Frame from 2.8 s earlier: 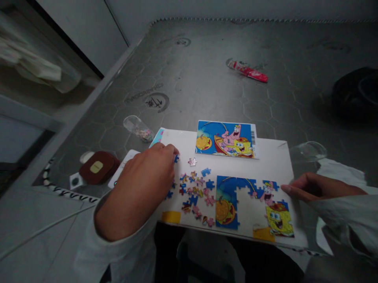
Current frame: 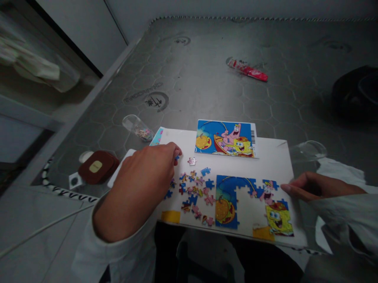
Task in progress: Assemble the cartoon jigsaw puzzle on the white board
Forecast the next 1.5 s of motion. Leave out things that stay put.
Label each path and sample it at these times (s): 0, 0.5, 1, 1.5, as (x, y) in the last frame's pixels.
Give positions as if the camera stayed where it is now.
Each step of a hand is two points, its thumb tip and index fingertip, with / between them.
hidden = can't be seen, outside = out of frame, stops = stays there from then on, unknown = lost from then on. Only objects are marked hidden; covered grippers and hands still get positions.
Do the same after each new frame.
left hand: (175, 155)/(173, 164) (171, 158)/(180, 158) (174, 158)/(180, 158) (181, 163)/(179, 168)

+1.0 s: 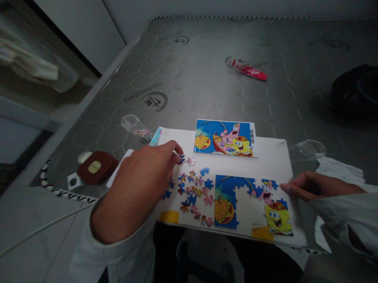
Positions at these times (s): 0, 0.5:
left hand: (173, 159)/(179, 158) (180, 163)/(178, 168)

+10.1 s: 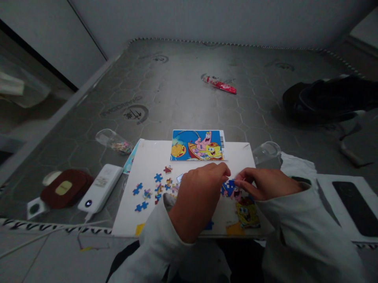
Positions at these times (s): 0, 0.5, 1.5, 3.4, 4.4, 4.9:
left hand: (226, 177)/(227, 176) (224, 182)/(223, 184) (224, 181)/(220, 182) (156, 186)/(161, 183) (154, 188)/(159, 188) (158, 189)/(162, 178)
right hand: (236, 181)/(238, 185) (235, 182)/(236, 184) (243, 180)/(243, 183) (247, 193)/(248, 198) (249, 196)/(250, 201) (249, 195)/(251, 202)

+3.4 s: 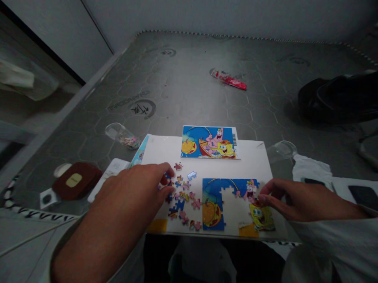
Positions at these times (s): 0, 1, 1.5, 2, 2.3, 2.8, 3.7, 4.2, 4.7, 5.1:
pink jigsaw piece: (196, 203) (196, 203) (196, 203) (196, 203) hidden hidden (255, 205) (253, 204) (248, 202) (246, 201)
left hand: (167, 182)/(171, 180) (165, 185)/(169, 185) (169, 186)/(172, 175) (190, 198)/(193, 197) (192, 201)/(196, 200) (208, 194)/(217, 197) (244, 206)/(241, 196) (248, 201)/(248, 211) (244, 205)/(238, 214) (240, 197)/(236, 205)
right hand: (262, 194)/(262, 200) (263, 197)/(264, 203) (263, 196)/(265, 204) (259, 198)/(262, 204) (257, 197)/(262, 204) (257, 200)/(263, 204) (261, 203)/(258, 205) (256, 207)/(255, 207) (250, 216)/(249, 214) (251, 196)/(256, 198)

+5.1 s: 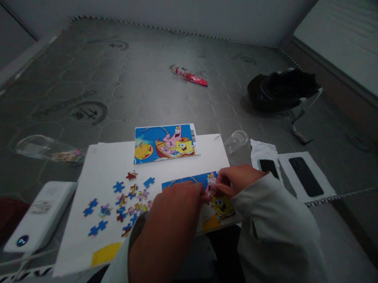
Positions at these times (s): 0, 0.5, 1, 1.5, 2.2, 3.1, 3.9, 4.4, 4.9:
partly assembled cartoon puzzle: (200, 197) (200, 197) (200, 197) (200, 197) (200, 197) (196, 200) (193, 193) stops
left hand: (202, 193)/(200, 202) (201, 192)/(196, 199) (206, 192)/(192, 202) (205, 192)/(191, 207) (190, 190)/(172, 216) (164, 201)/(156, 207) (161, 192)/(157, 196) (156, 190)/(149, 196) (154, 194)/(150, 203)
right hand: (214, 188)/(219, 188) (213, 189)/(218, 189) (211, 190)/(217, 188) (211, 190)/(217, 189) (209, 191)/(216, 189) (213, 194)/(220, 193) (213, 189)/(219, 188) (213, 184)/(219, 174) (216, 181)/(219, 171)

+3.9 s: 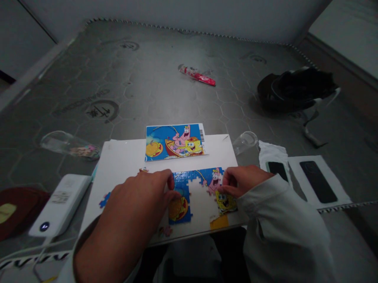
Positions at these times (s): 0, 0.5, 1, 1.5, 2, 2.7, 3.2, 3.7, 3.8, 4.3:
left hand: (170, 190)/(165, 193) (165, 187)/(159, 192) (164, 191)/(159, 199) (166, 190)/(161, 198) (165, 189)/(161, 195) (130, 186)/(130, 193) (126, 198)/(129, 202) (126, 204)/(130, 207) (125, 204)/(130, 207) (126, 200)/(131, 203)
right hand: (221, 189)/(226, 188) (221, 184)/(227, 174) (224, 181)/(227, 172) (224, 180)/(225, 171) (222, 182)/(226, 175) (225, 180)/(228, 178) (224, 181)/(226, 183) stops

